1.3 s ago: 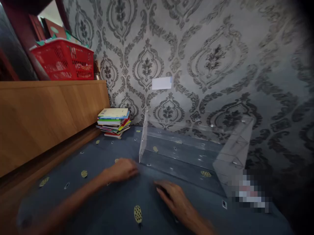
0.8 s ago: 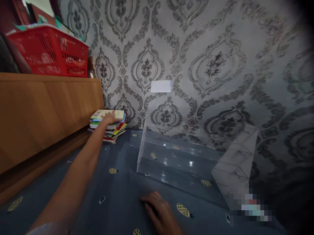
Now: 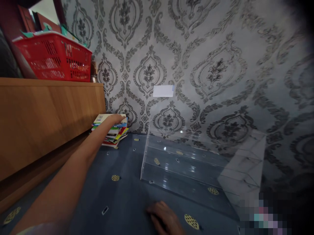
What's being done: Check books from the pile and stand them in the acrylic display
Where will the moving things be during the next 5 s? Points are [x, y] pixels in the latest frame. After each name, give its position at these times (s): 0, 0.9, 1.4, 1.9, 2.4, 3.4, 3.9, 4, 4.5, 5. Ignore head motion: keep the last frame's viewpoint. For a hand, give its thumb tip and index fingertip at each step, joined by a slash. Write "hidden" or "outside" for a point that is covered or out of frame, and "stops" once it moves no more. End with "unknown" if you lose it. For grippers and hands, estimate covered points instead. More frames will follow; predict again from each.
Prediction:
cream and green paperback book: [109, 118] [108, 122] [107, 131] [105, 150] [110, 174] [113, 195] [113, 198] [114, 198] [132, 224] [159, 232]
left hand: [122, 123]/[123, 119] [103, 129]/[110, 121] [92, 145]/[102, 134] [96, 153]/[96, 149] [103, 168]/[102, 164] [110, 190]/[109, 180] [112, 173]/[113, 168] [112, 174]/[113, 169] [110, 190]/[107, 190] [129, 218]/[128, 212]

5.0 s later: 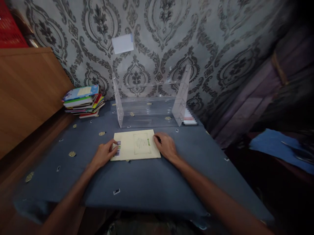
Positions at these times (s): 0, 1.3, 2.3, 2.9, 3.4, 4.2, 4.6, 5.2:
cream and green paperback book: [135, 144] [155, 154] [156, 155] [167, 158] stops
left hand: [117, 146]/[117, 145] [147, 143]/[146, 140] [145, 142]/[148, 139] [158, 150]/[158, 148] [157, 144]/[160, 140] [158, 139]/[161, 135] [158, 139]/[162, 134] [154, 139]/[155, 133]
right hand: [155, 137]/[153, 139] [173, 131]/[170, 133] [169, 140]/[165, 136] [173, 135]/[169, 132] [177, 134]/[172, 133] [169, 138]/[164, 133] stops

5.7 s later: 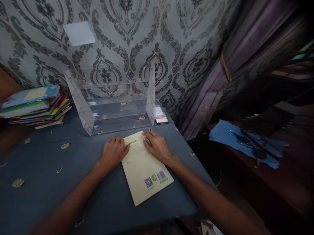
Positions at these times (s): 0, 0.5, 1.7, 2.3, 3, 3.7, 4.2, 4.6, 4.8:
cream and green paperback book: [144, 165] [148, 170] [142, 158] [144, 158] [144, 158] [144, 158] [144, 156] [143, 152] [143, 152]
left hand: [127, 145]/[122, 145] [143, 153]/[143, 141] [130, 147]/[126, 145] [130, 139]/[133, 135] [130, 140]/[134, 135] [134, 141]/[137, 135] [133, 141]/[134, 134] [131, 137]/[132, 132] [131, 136]/[133, 132]
right hand: [145, 140]/[141, 135] [145, 136]/[140, 133] [149, 135]/[146, 134] [139, 137]/[134, 136] [150, 137]/[145, 136] [151, 135]/[145, 130] [152, 134]/[147, 132] [148, 137]/[141, 133] [149, 136]/[142, 132]

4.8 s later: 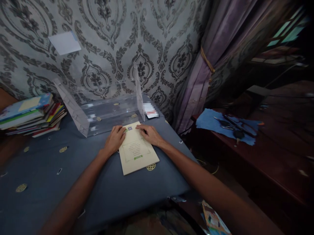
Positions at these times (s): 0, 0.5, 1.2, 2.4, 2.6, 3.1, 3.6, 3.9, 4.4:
left hand: [124, 132]/[127, 129] [126, 131]/[131, 128] [143, 154]/[155, 152] [127, 142]/[130, 137] [127, 143]/[129, 137] [137, 157]/[140, 150] [127, 175]/[133, 166] [115, 158]/[126, 153] [121, 153]/[130, 155]
right hand: [141, 131]/[135, 128] [142, 125]/[139, 119] [143, 122]/[142, 116] [135, 139]/[129, 136] [130, 147]/[121, 139] [135, 132]/[131, 131] [133, 136]/[129, 135] [137, 136]/[132, 133] [138, 136]/[133, 133]

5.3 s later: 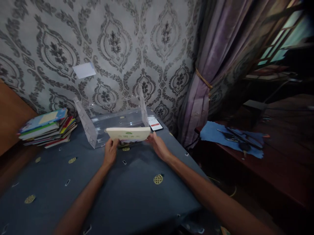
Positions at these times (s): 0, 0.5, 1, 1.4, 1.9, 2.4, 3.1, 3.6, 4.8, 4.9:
cream and green paperback book: [129, 134] [126, 138] [131, 149] [137, 158] [136, 160] [137, 160] [139, 157] stops
left hand: [119, 137]/[120, 139] [110, 135]/[119, 135] unknown
right hand: [152, 132]/[141, 138] [142, 141]/[140, 144] [143, 140]/[144, 147] [143, 141]/[145, 147] [146, 145]/[143, 142] [146, 145]/[141, 139] [146, 145]/[142, 141] [130, 149]/[123, 144] [144, 141]/[138, 138] [144, 141]/[138, 138]

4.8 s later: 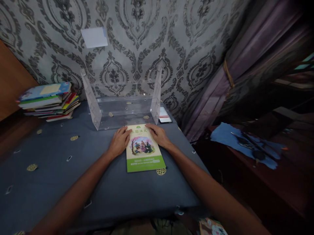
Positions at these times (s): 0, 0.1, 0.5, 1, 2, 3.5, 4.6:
left hand: [128, 135]/[132, 131] [128, 135]/[132, 132] [128, 135]/[132, 132] [131, 136]/[135, 134] [136, 139]/[138, 135] [135, 138]/[137, 136] [148, 136]/[150, 130]

